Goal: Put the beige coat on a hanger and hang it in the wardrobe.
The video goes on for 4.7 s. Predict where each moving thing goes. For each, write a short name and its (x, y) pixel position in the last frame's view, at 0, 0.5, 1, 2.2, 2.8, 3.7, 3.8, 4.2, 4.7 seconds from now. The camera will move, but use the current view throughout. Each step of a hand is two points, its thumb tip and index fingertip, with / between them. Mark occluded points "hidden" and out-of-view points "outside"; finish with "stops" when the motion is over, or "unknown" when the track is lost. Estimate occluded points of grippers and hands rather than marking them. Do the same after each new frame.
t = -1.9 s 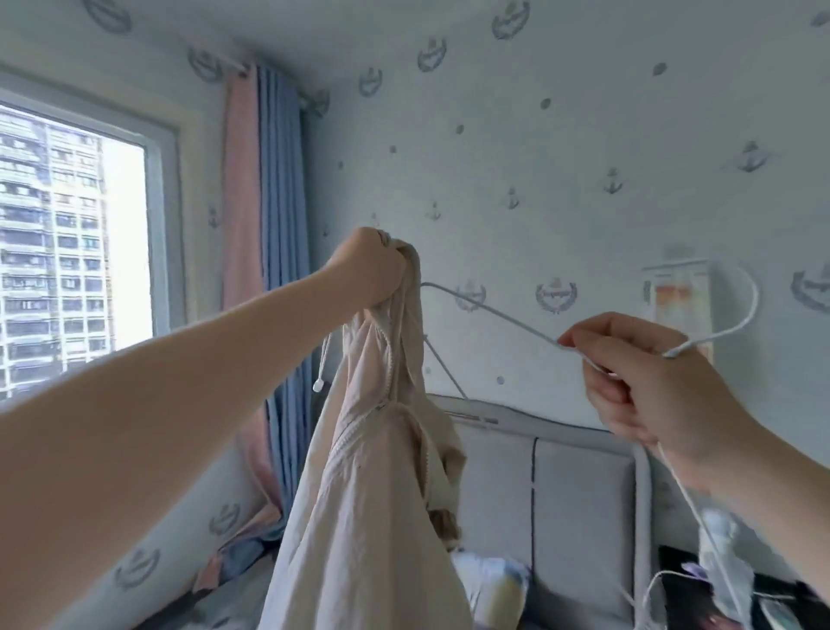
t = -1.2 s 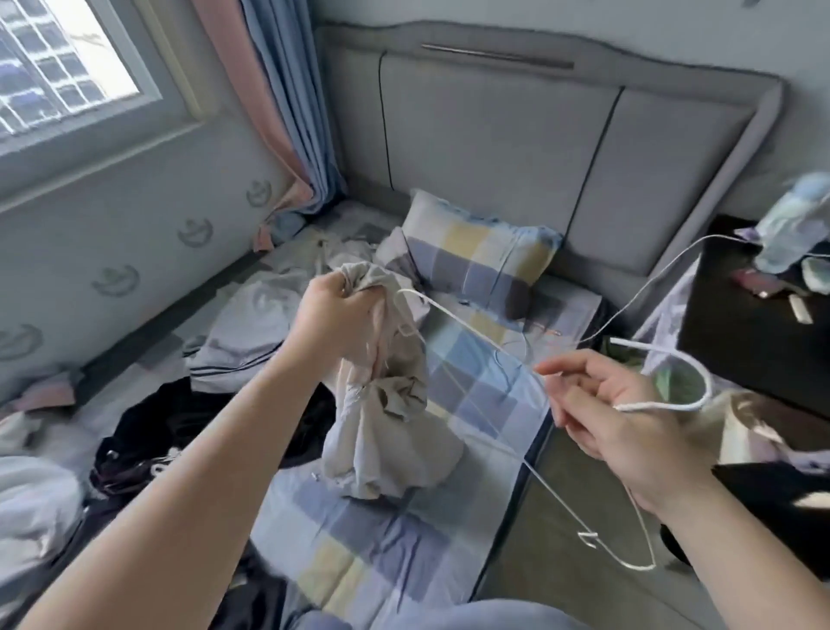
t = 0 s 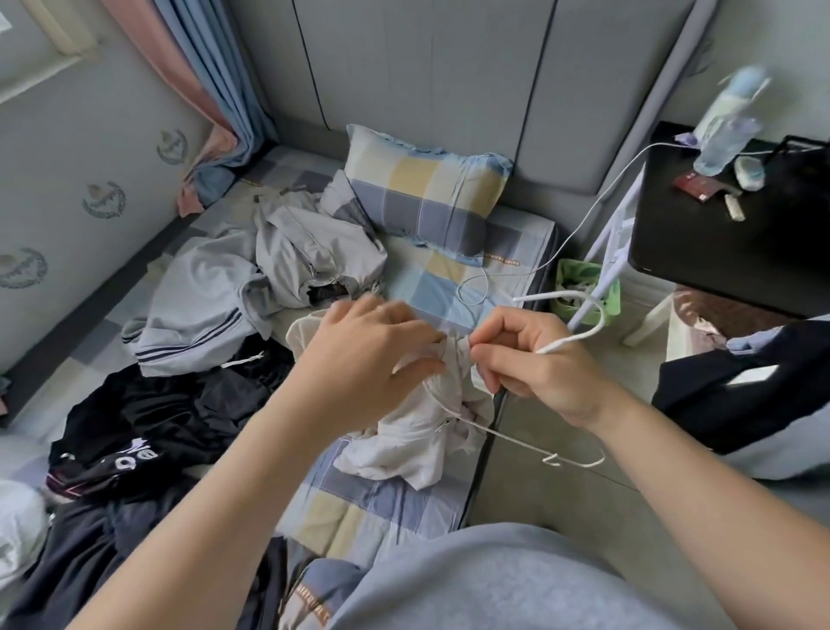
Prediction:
beige zip-up coat: (409, 422) (404, 430) (421, 415) (394, 415) (407, 399) (435, 385) (434, 383) (438, 387) (421, 365)
white wire hanger: (473, 377) (465, 348) (430, 308) (385, 322) (381, 320) (388, 288) (396, 287) (407, 284) (410, 267)
left hand: (442, 357)/(439, 344) (414, 346)/(410, 365) (411, 324)/(414, 354) (365, 332)/(373, 355) (371, 334)/(387, 351) (354, 301)/(373, 300) (327, 287)/(348, 288) (376, 277)/(386, 284) (371, 257)/(381, 262)
right hand: (468, 352)/(473, 352) (536, 360)/(535, 365) (490, 369)/(482, 343) (517, 393)/(495, 365) (543, 358)/(521, 342) (475, 309)/(460, 312) (484, 301)/(464, 311) (442, 308)/(453, 310) (502, 243)/(469, 238)

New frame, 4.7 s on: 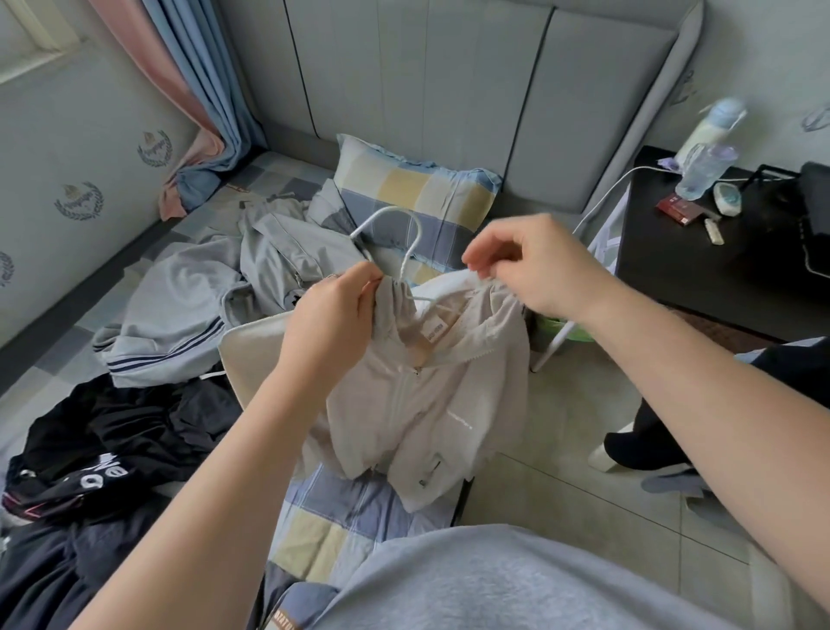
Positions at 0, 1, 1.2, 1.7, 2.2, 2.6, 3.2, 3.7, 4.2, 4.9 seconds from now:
beige zip-up coat: (415, 390) (423, 335) (427, 334) (418, 366) (405, 382) (406, 378) (398, 366) (410, 354) (455, 322) (508, 236)
white wire hanger: (406, 288) (382, 188) (386, 186) (409, 200) (419, 207) (420, 214) (359, 248) (376, 225) (422, 125) outside
left hand: (366, 277)/(375, 282) (325, 190)/(347, 193) (330, 185)/(352, 191) (352, 205)/(378, 207) (370, 215)/(401, 221) (374, 219)/(404, 220) (331, 258)/(352, 263) (334, 237)/(354, 239) (385, 140)/(405, 144) outside
right hand: (500, 266)/(467, 261) (555, 221)/(549, 214) (572, 238)/(566, 211) (529, 283)/(519, 292) (467, 271)/(467, 318) (417, 325)/(422, 328) (543, 250)/(537, 249) (574, 179)/(572, 168) (468, 132)/(490, 181) outside

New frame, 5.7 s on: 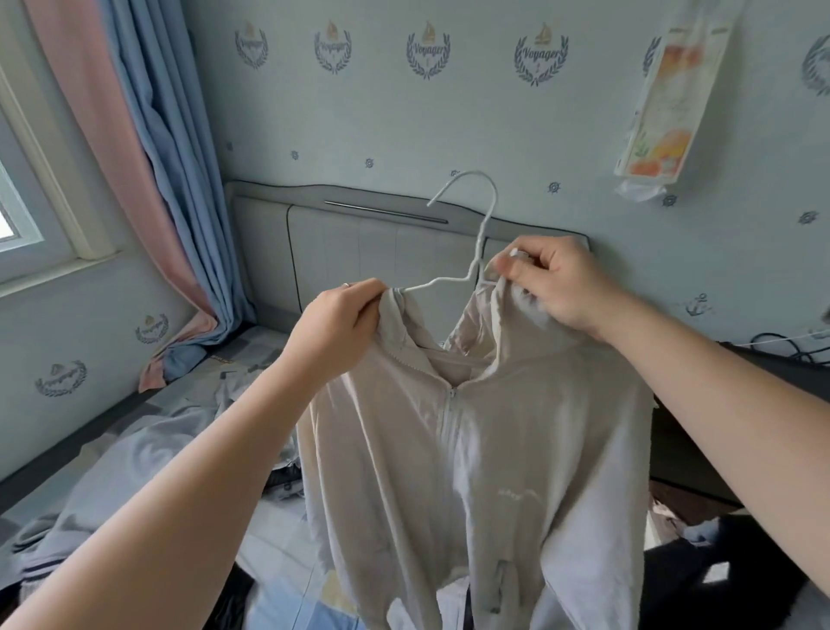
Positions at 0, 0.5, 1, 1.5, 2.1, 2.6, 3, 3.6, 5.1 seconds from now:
beige zip-up coat: (467, 455) (415, 441) (399, 442) (391, 438) (419, 480) (454, 495) (433, 487) (420, 483) outside
white wire hanger: (472, 275) (404, 241) (363, 252) (345, 248) (427, 289) (489, 301) (485, 300) (451, 309) outside
left hand: (372, 301)/(376, 315) (315, 280)/(326, 289) (313, 272)/(327, 278) (292, 266)/(304, 270) (381, 305)/(387, 310) (333, 353)/(304, 370) (302, 334)/(291, 342) (315, 330)/(328, 334) outside
right hand: (493, 260)/(490, 278) (527, 273)/(525, 292) (529, 315)/(531, 317) (554, 305)/(549, 319) (441, 285)/(438, 303) (489, 301)/(488, 316) (489, 302)/(491, 317) (457, 307)/(455, 324) outside

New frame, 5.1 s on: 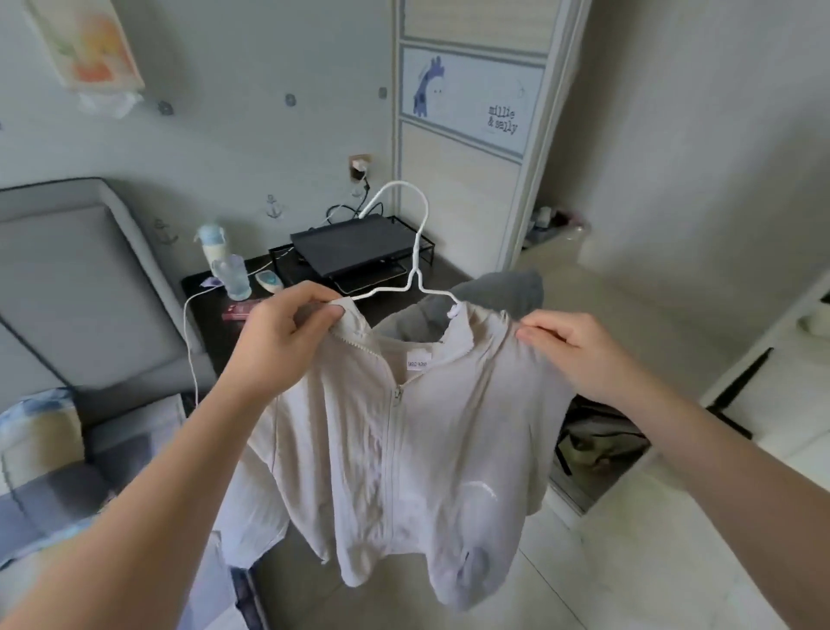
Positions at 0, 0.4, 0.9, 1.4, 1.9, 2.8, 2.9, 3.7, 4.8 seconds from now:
beige zip-up coat: (402, 448) (602, 407) (717, 349) (709, 229) (696, 101) outside outside outside outside
white wire hanger: (415, 286) (689, 241) (809, 185) (793, 56) outside outside outside outside outside
left hand: (333, 306)/(345, 309) (534, 263)/(542, 257) (679, 263)/(675, 240) (704, 178)/(709, 178) (735, 50)/(720, 55) outside outside outside (612, 8)/outside
right hand: (518, 330)/(518, 353) (737, 312)/(737, 335) outside (768, 140)/(761, 134) outside outside outside outside outside

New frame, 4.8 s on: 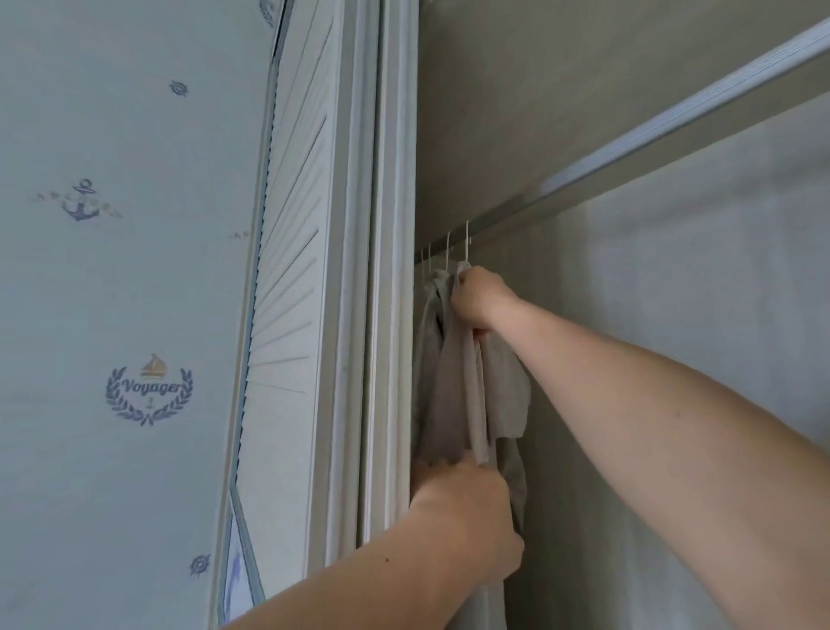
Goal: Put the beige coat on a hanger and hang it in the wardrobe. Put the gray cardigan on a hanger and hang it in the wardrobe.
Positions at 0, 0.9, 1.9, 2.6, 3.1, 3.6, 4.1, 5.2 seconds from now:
beige zip-up coat: (486, 416) outside hidden hidden hidden hidden hidden hidden
left hand: (508, 530)/(478, 486) outside unknown
right hand: (465, 291)/(465, 292) (477, 496)/(470, 406) unknown

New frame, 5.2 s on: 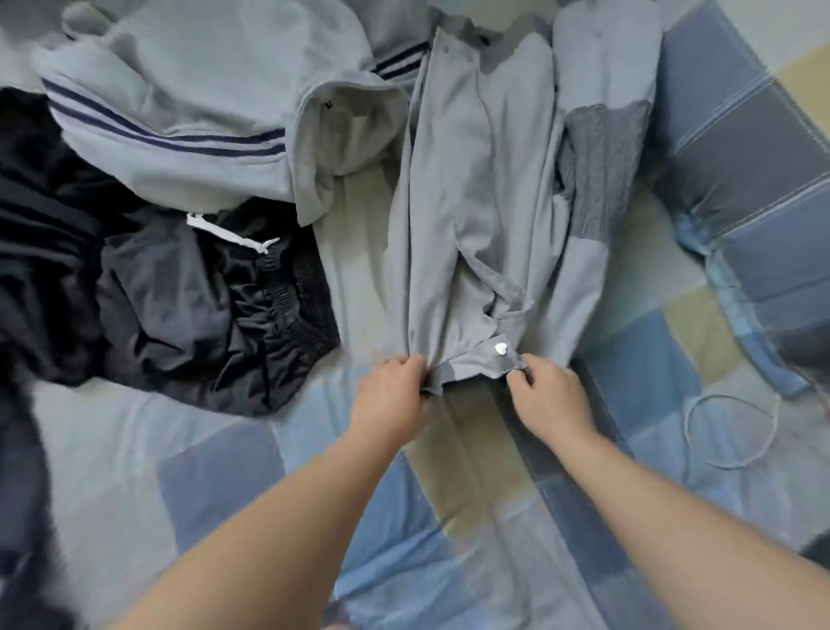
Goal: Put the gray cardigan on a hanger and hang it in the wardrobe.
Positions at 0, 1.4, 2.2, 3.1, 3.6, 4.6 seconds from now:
gray cardigan with dark lining: (499, 208) (473, 316) (500, 548) outside hidden hidden
left hand: (425, 390)/(419, 380) (426, 251)/(420, 235) (495, 433)/(456, 431) outside unknown
right hand: (521, 375)/(532, 393) (471, 246)/(479, 198) (508, 440)/(526, 423) (704, 554)/(701, 547) unknown

